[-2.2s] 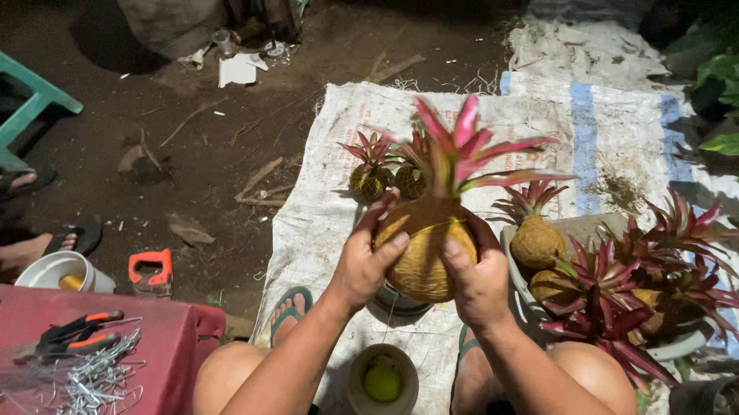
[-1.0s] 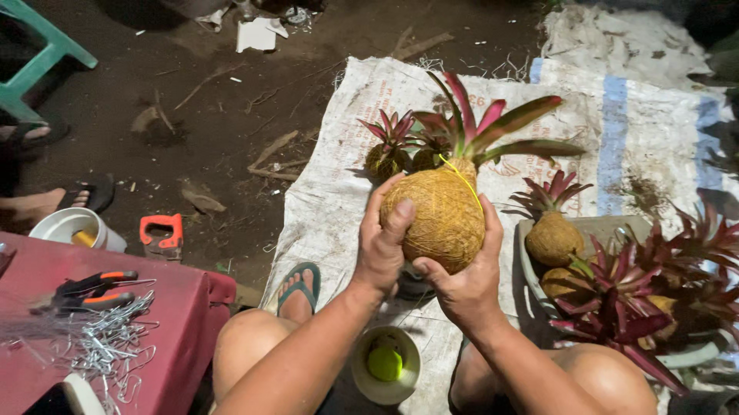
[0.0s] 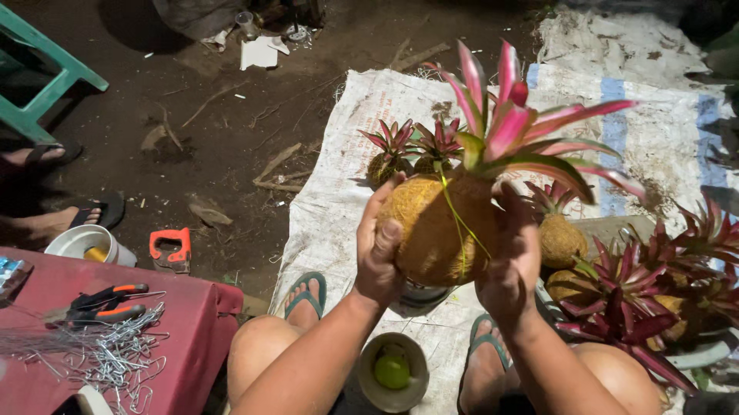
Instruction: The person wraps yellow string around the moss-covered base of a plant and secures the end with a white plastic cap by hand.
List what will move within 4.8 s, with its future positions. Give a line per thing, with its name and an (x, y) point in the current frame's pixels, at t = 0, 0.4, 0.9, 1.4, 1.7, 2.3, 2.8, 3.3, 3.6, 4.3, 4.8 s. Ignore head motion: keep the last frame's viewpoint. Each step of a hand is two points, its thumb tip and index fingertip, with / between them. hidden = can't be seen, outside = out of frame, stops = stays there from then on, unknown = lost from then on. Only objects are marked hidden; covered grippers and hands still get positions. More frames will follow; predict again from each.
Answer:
pink-leaved plant with moss ball: (439, 226) (440, 229) (441, 242) (428, 237) (457, 231) (463, 236) (455, 227) (448, 224) (451, 225) (451, 228) (427, 265)
yellow string: (455, 217) (444, 224) (439, 240) (426, 235) (471, 230) (466, 232) (450, 228) (423, 227) (428, 227) (428, 230) (411, 270)
white plastic cap: hidden hidden hidden hidden hidden hidden hidden (451, 285) (453, 282) (458, 280) (460, 334)
left hand: (390, 226)/(402, 178) (410, 223)/(408, 190) (421, 217)/(418, 199) (388, 198)/(400, 199) (430, 244)/(413, 185) (444, 293)/(448, 213) (443, 293)/(433, 202) (432, 267)/(397, 187) (440, 269)/(403, 193) (444, 279)/(403, 197) (348, 196)/(420, 200)
right hand: (518, 252)/(501, 182) (438, 260)/(485, 214) (459, 250)/(466, 203) (441, 239)/(451, 202) (506, 203)/(465, 192) (501, 211)/(461, 201) (516, 200)/(470, 191) (468, 297)/(482, 190) (453, 291)/(482, 190) (452, 286)/(482, 194) (462, 343)/(462, 213)

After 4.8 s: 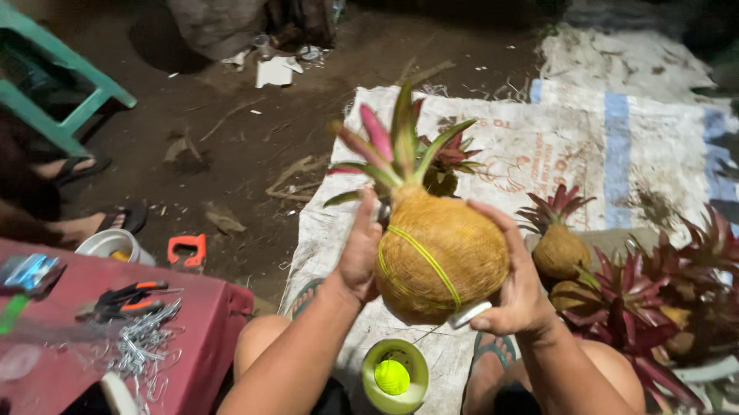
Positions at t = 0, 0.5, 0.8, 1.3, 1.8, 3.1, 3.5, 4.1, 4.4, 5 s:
pink-leaved plant with moss ball: (439, 251) (312, 277) (275, 302) (277, 317) (283, 321) (286, 326) (300, 334) (304, 335) (305, 336) (316, 341)
yellow string: (425, 258) (344, 285) (366, 344) (361, 302) (382, 341) (306, 355) (311, 371) (355, 380) (365, 386) (357, 351)
white plastic cap: (470, 314) hidden hidden hidden hidden (330, 357) (344, 364) (335, 375) (331, 378) (339, 384)
left hand: (365, 187)/(433, 193) (273, 251)/(297, 235) (243, 278)/(253, 268) (250, 288)/(259, 283) (253, 295)/(271, 278) (234, 298)/(274, 278) (268, 326)/(253, 300) (339, 389)/(322, 317) (331, 397)/(311, 319) outside/(313, 328)
right hand: (471, 320)/(472, 202) (352, 341)/(344, 345) (487, 408)/outside (430, 344)/(412, 338) (471, 371)/(469, 381) (342, 337)/(327, 307) (355, 340)/(343, 308) (418, 382)/(422, 377) (442, 394)/(448, 386) (391, 328)/(396, 326)

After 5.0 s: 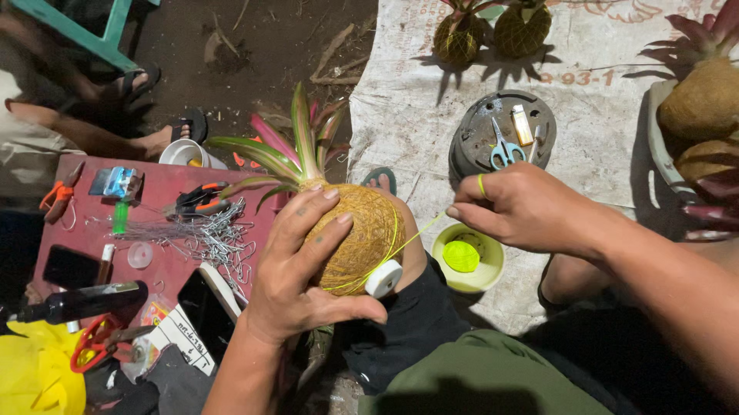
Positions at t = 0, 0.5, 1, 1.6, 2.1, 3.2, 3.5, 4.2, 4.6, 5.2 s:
pink-leaved plant with moss ball: (353, 234) (348, 238) (364, 229) (330, 253) (320, 269) (326, 268) (327, 269) (334, 254) (327, 260) (317, 268)
yellow string: (411, 240) (386, 236) (386, 228) (353, 246) (362, 262) (359, 252) (359, 263) (404, 241) (407, 239) (360, 251)
white plastic cap: (383, 279) (375, 284) (361, 295) hidden hidden hidden hidden hidden hidden hidden
left hand: (384, 317)/(346, 220) (370, 332)/(329, 227) (330, 300)/(302, 192) (387, 289)/(313, 239) (354, 315)/(273, 255) (365, 315)/(283, 257) (369, 317)/(264, 262) (391, 294)/(309, 246) (379, 309)/(286, 253) (356, 319)/(253, 264)
right hand: (452, 214)/(460, 211) (398, 210)/(383, 196) (419, 229)/(420, 210) (363, 277)/(382, 263) (411, 262)/(412, 253) (404, 219)/(399, 211) (412, 235)/(400, 226) (500, 200)/(482, 222) (467, 219)/(465, 219) (399, 230)/(386, 215)

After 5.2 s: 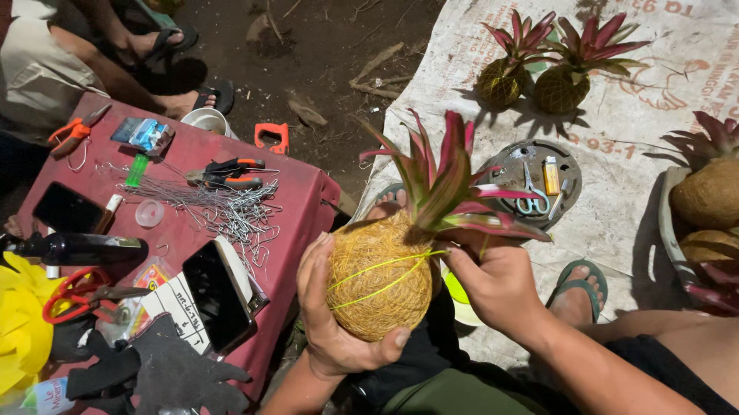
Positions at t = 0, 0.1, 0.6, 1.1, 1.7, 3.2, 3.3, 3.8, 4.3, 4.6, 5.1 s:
pink-leaved plant with moss ball: (381, 272) (378, 273) (419, 276) (392, 289) (398, 280) (427, 284) (427, 286) (420, 287) (414, 287) (423, 280) (424, 300)
yellow string: (404, 263) (403, 263) (413, 259) (424, 298) (415, 304) (481, 286) (444, 308) (428, 319) (426, 305) (439, 306) (456, 294)
white plastic cap: hidden hidden hidden hidden hidden hidden hidden (461, 328) (451, 332) (456, 341) (449, 359)
left hand: (406, 330)/(322, 255) (402, 330)/(314, 256) (393, 323)/(378, 225) (408, 318)/(416, 271) (388, 320)/(388, 247) (471, 354)/(457, 273) (462, 337)/(457, 268) (432, 347)/(418, 276) (418, 339)/(374, 243) (420, 355)/(367, 243) (469, 368)/(455, 286)
right hand: (448, 250)/(438, 233) (439, 251)/(431, 235) (456, 265)/(440, 235) (463, 279)/(452, 264) (440, 286)/(465, 294) (448, 310)/(479, 331) (468, 312)/(507, 333) (480, 326)/(513, 345) (448, 301)/(457, 317) (470, 307)/(471, 326) (454, 325)/(469, 335)

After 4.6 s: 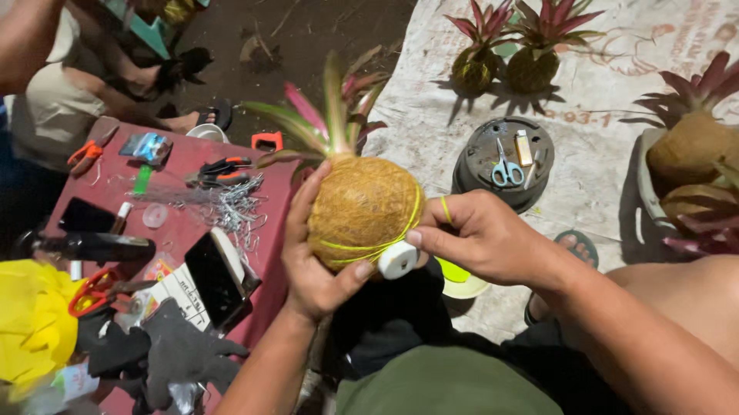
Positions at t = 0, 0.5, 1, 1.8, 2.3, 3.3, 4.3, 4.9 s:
pink-leaved plant with moss ball: (365, 210) (370, 230) (372, 211) (380, 216) (373, 227) (354, 242) (373, 237) (366, 229)
yellow string: (390, 240) (411, 232) (403, 242) (396, 227) (388, 211) (377, 243) (365, 223) (424, 190)
white plastic cap: (398, 261) (395, 279) (380, 254) (381, 262) (357, 282) hidden hidden hidden
left hand: (364, 273)/(315, 184) (420, 290)/(390, 210) (399, 263)/(370, 186) (396, 274)/(367, 196) (337, 306)/(308, 203) (389, 290)/(332, 222) (334, 274)/(330, 211) (395, 254)/(387, 195)
right hand: (416, 237)/(422, 256) (410, 258)/(427, 269) (480, 250)/(492, 250) (429, 207)/(431, 206) (411, 220)/(407, 206) (415, 225)/(416, 218) (430, 223)/(410, 201) (409, 228)/(421, 226)

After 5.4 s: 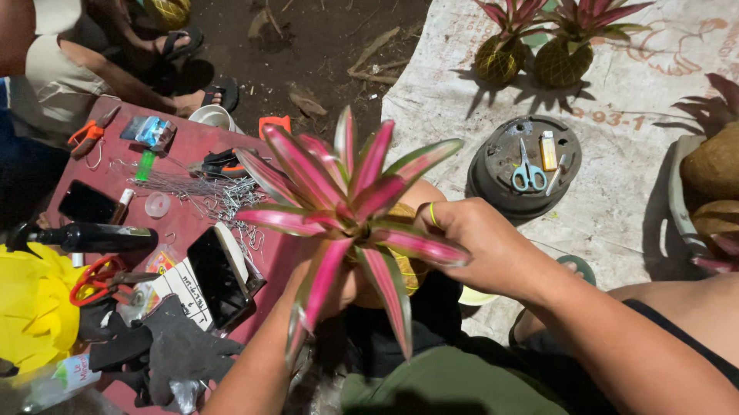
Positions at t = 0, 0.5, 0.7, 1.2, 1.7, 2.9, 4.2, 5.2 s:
pink-leaved plant with moss ball: (376, 251) (364, 258) (325, 261) (364, 261) (364, 266) (386, 255) (370, 250) (385, 258)
yellow string: (432, 214) (404, 263) (377, 255) (411, 256) (388, 267) (417, 281) (415, 261) (409, 263)
white plastic cap: hidden hidden hidden hidden hidden (427, 291) (407, 289) (403, 297)
left hand: (369, 270)/(374, 224) (357, 263)/(366, 216) (351, 263)/(363, 218) (329, 266)/(344, 220) (328, 266)/(346, 224) (407, 306)/(378, 222) (419, 307)/(397, 236) (404, 320)/(375, 235)
right hand: (411, 251)/(423, 249) (442, 268)/(473, 287) (433, 248)/(485, 266) (465, 250)/(500, 268) (425, 258)/(433, 275) (490, 311)/(522, 338) (445, 303)/(479, 317) (439, 266)/(441, 275)

